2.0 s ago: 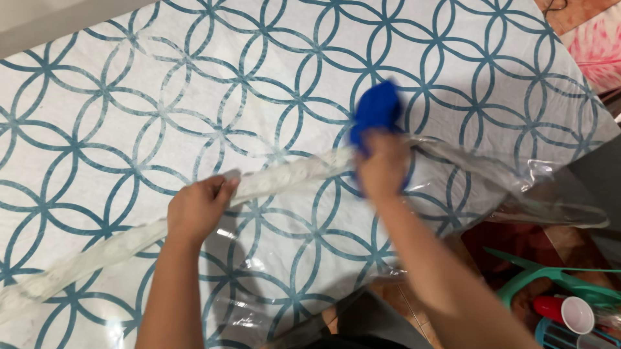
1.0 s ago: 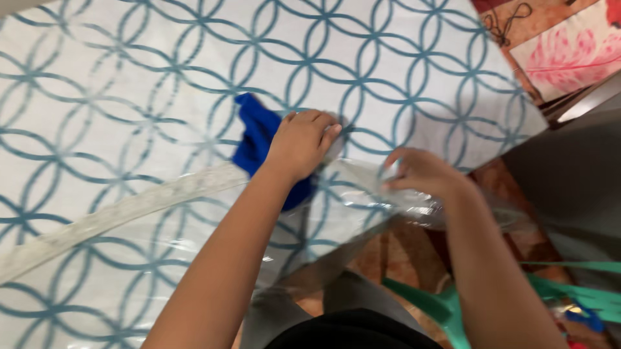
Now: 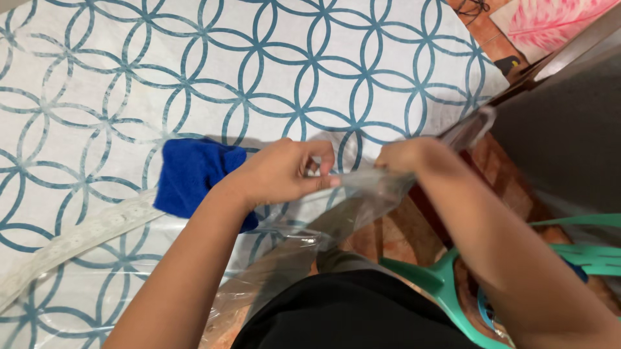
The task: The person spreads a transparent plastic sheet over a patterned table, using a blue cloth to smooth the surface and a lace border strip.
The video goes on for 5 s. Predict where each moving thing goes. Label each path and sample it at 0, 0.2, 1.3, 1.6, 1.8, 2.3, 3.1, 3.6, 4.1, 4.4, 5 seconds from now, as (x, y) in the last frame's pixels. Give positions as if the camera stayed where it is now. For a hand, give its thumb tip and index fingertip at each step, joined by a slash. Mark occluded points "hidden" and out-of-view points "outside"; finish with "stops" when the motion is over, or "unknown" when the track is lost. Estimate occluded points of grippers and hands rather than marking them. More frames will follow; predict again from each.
blue cloth: (196, 176) (196, 176) (196, 176) (196, 176) (196, 176) (171, 191) (222, 145) (319, 93) (390, 55) (402, 40) (380, 44)
transparent plastic sheet with lace border: (301, 228) (300, 217) (288, 201) (281, 226) (275, 222) (259, 240) (312, 220) stops
left hand: (343, 184)/(324, 171) (336, 163)/(328, 156) (219, 144)/(213, 128) (175, 191)/(153, 177) (178, 199)/(162, 189) (150, 193)/(143, 210) (218, 190)/(204, 157) (237, 165)/(219, 147) (234, 151)/(225, 150) stops
right hand: (389, 180)/(379, 175) (419, 165)/(421, 147) (418, 39)/outside (307, 135)/(297, 112) (335, 88)/(324, 72) (200, 204)/(185, 176) (232, 188)/(224, 152) (309, 132)/(319, 109) (388, 80)/(402, 55) (385, 69)/(403, 50) (381, 69)/(391, 42)

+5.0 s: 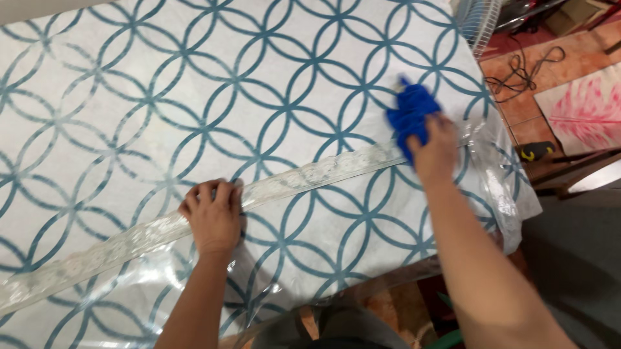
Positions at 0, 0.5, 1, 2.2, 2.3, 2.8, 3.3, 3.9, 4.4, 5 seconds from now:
blue cloth: (413, 116) (305, 241) (295, 224) outside outside (219, 93) (107, 231) stops
transparent plastic sheet with lace border: (310, 247) (252, 269) (224, 269) (60, 177) (139, 143) (150, 213) (153, 210) (118, 213) (108, 221) (102, 210)
left hand: (238, 192)/(233, 189) (239, 196)/(235, 192) (155, 252)/(129, 224) outside outside (167, 237)/(141, 199) (168, 232)/(144, 188) (123, 209)/(102, 175) (16, 204)/outside (5, 194)/outside
right hand: (410, 139)/(426, 116) (308, 226)/(295, 160) (285, 213)/(295, 181) outside outside (263, 60)/(261, 34) (239, 192)/(236, 161) (234, 152)/(226, 130) (173, 135)/(154, 50) (169, 139)/(154, 74)

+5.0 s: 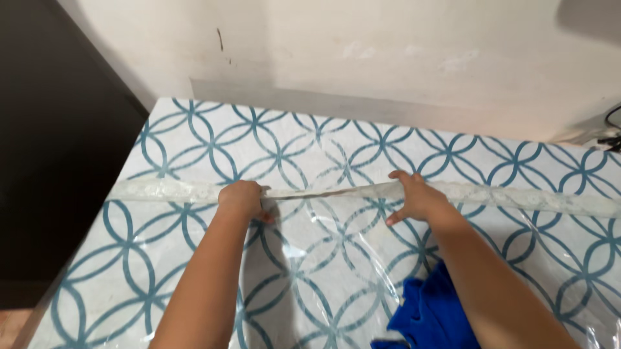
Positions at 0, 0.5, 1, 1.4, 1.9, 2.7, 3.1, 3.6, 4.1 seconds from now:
blue cloth: (432, 315) (432, 315) (432, 315) (432, 315) (427, 238) (381, 297) stops
transparent plastic sheet with lace border: (325, 267) (320, 238) (320, 200) (328, 234) (344, 257) (372, 296) (375, 312) (315, 329) (473, 331)
left hand: (268, 225)/(262, 195) (265, 131)/(253, 122) (270, 58)/(271, 24) (331, 267)/(320, 229) (339, 296)/(328, 257) outside/(316, 338) outside/(315, 343) outside/(285, 333) outside/(204, 313)
right hand: (390, 228)/(393, 176) (431, 152)/(443, 127) (465, 58)/(454, 63) (439, 176)/(458, 154) (398, 276)/(408, 257) outside/(457, 336) outside/(451, 330) outside/(443, 321) (384, 340)/(402, 307)

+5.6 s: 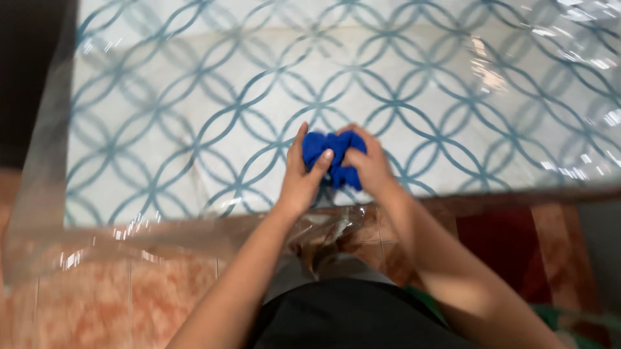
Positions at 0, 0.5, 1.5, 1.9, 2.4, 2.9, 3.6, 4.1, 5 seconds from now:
blue cloth: (334, 157) (455, 249) outside outside outside outside outside hidden hidden
left hand: (327, 151)/(309, 126) (480, 224)/(478, 243) outside outside outside outside (527, 329)/(531, 323) (370, 224)/(366, 201) (290, 200)/(265, 187)
right hand: (346, 154)/(340, 136) (515, 272)/(508, 251) outside outside outside outside (585, 347)/(581, 327) (448, 215)/(452, 186) (398, 170)/(402, 142)

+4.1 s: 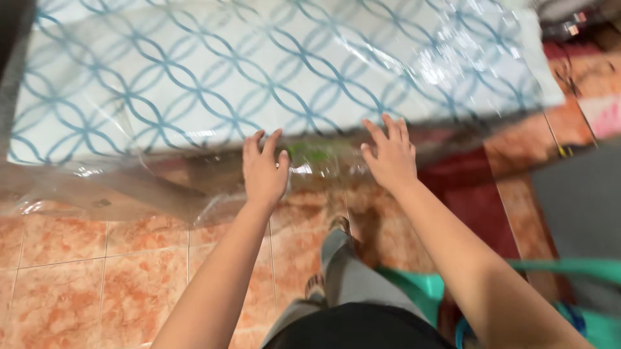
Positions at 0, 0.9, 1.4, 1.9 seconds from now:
transparent plastic sheet with lace border: (281, 97) (281, 97) (281, 97) (280, 120)
left hand: (285, 153)/(280, 130) (222, 140)/(201, 128) (159, 158)/(123, 143) (149, 158)/(146, 159)
right hand: (362, 151)/(365, 123) (331, 123)/(336, 97) (285, 129)/(290, 99) (237, 194)/(227, 174)

